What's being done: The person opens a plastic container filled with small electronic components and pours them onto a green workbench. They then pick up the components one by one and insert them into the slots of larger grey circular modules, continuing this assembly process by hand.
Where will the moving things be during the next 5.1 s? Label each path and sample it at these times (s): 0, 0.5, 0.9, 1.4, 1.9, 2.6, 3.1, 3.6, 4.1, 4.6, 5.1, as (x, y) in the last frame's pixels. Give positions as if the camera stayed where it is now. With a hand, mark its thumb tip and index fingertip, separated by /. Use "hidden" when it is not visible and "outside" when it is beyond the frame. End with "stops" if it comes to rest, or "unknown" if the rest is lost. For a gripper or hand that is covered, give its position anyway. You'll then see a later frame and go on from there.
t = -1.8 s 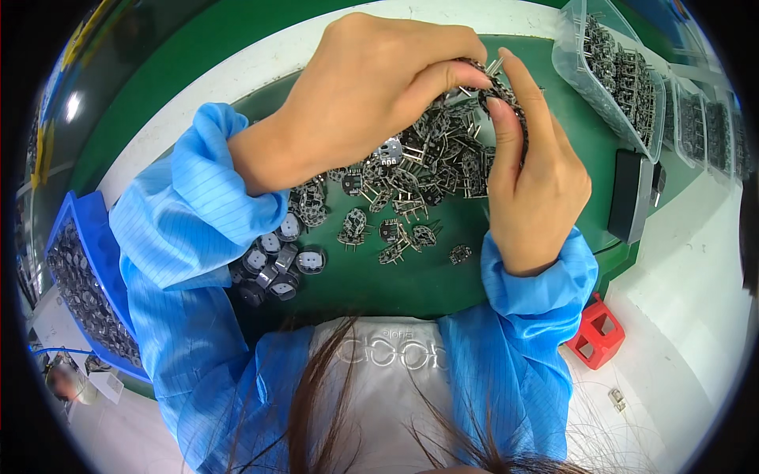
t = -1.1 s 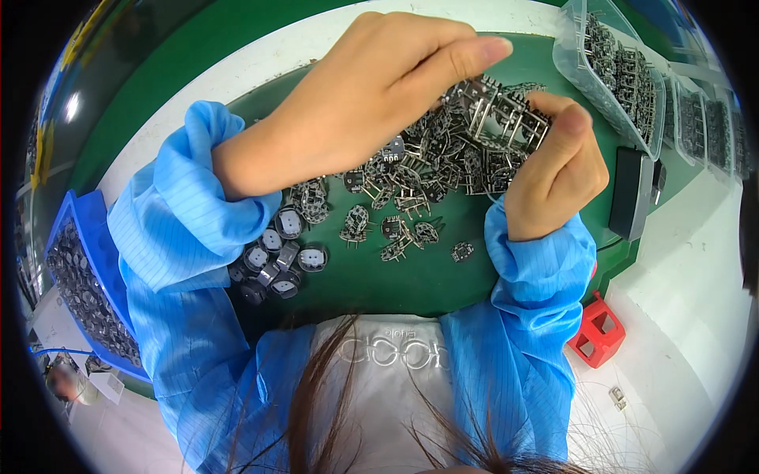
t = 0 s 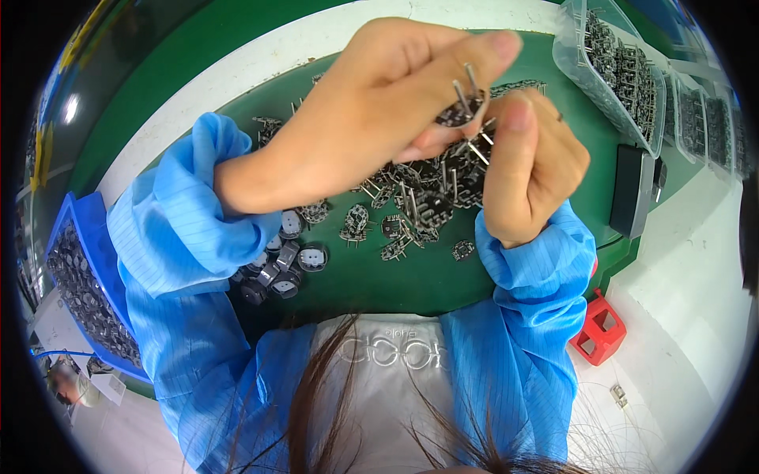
strip of small black circuit boards with pins: (472, 118) (537, 132) (541, 118) (507, 114) (533, 110) (530, 119) (516, 111) (507, 110) (534, 123) hidden hidden
strip of small black circuit boards with pins: (512, 90) (512, 90) (512, 90) hidden hidden hidden hidden hidden hidden (510, 105) (561, 111)
left hand: (511, 60)/(459, 120) (506, 126)/(454, 132) (502, 103)/(473, 134) (492, 98)/(473, 91) (504, 94)/(457, 129) (499, 121)/(449, 156) (497, 140)/(478, 102) (484, 137)/(465, 97) (517, 146)/(459, 140) (476, 132)/(423, 101) (497, 127)/(518, 55)
right hand: (477, 94)/(479, 120) (551, 110)/(526, 75) (601, 103)/(563, 94) (544, 68)/(533, 68) (577, 81)/(563, 54) (595, 64)/(523, 125) (591, 86)/(528, 97) (556, 84)/(508, 54) (571, 65)/(530, 91) (537, 112)/(539, 87) (657, 125)/(611, 102)

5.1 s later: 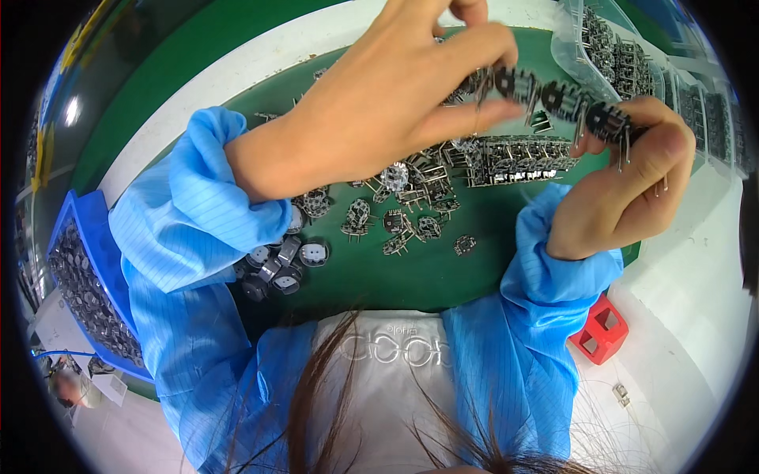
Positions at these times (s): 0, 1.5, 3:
strip of small black circuit boards with pins: (560, 102) (471, 108) hidden
left hand: (497, 120)/(516, 49) (484, 162)/(496, 20) (489, 112)/(485, 94)
right hand: (654, 114)/(609, 94) (495, 67)/(467, 86) (486, 157)/(515, 108)

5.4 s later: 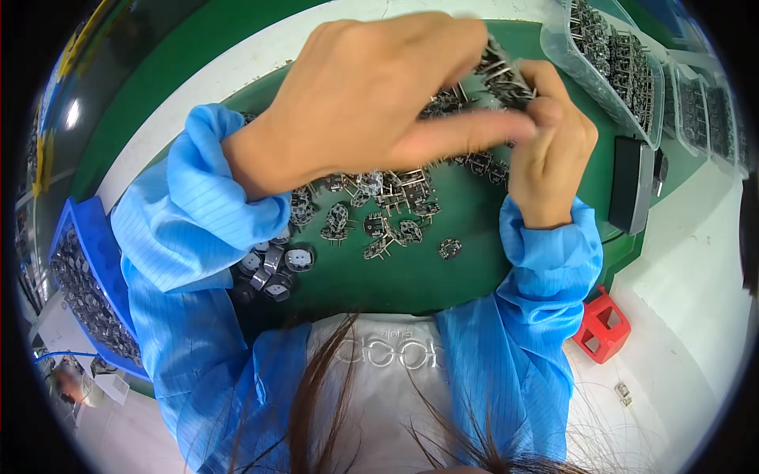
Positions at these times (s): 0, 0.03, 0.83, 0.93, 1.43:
strip of small black circuit boards with pins: (505, 78) (506, 72) (509, 107) (502, 110) (517, 120)
left hand: (479, 109)/(461, 73) (481, 98)/(463, 64) (489, 107)/(494, 66) (491, 106)/(486, 78) (498, 82)/(437, 98)
right hand: (505, 90)/(505, 72) (528, 98)/(505, 74) (546, 107)/(495, 85) (539, 101)/(480, 91) (590, 115)/(498, 80)

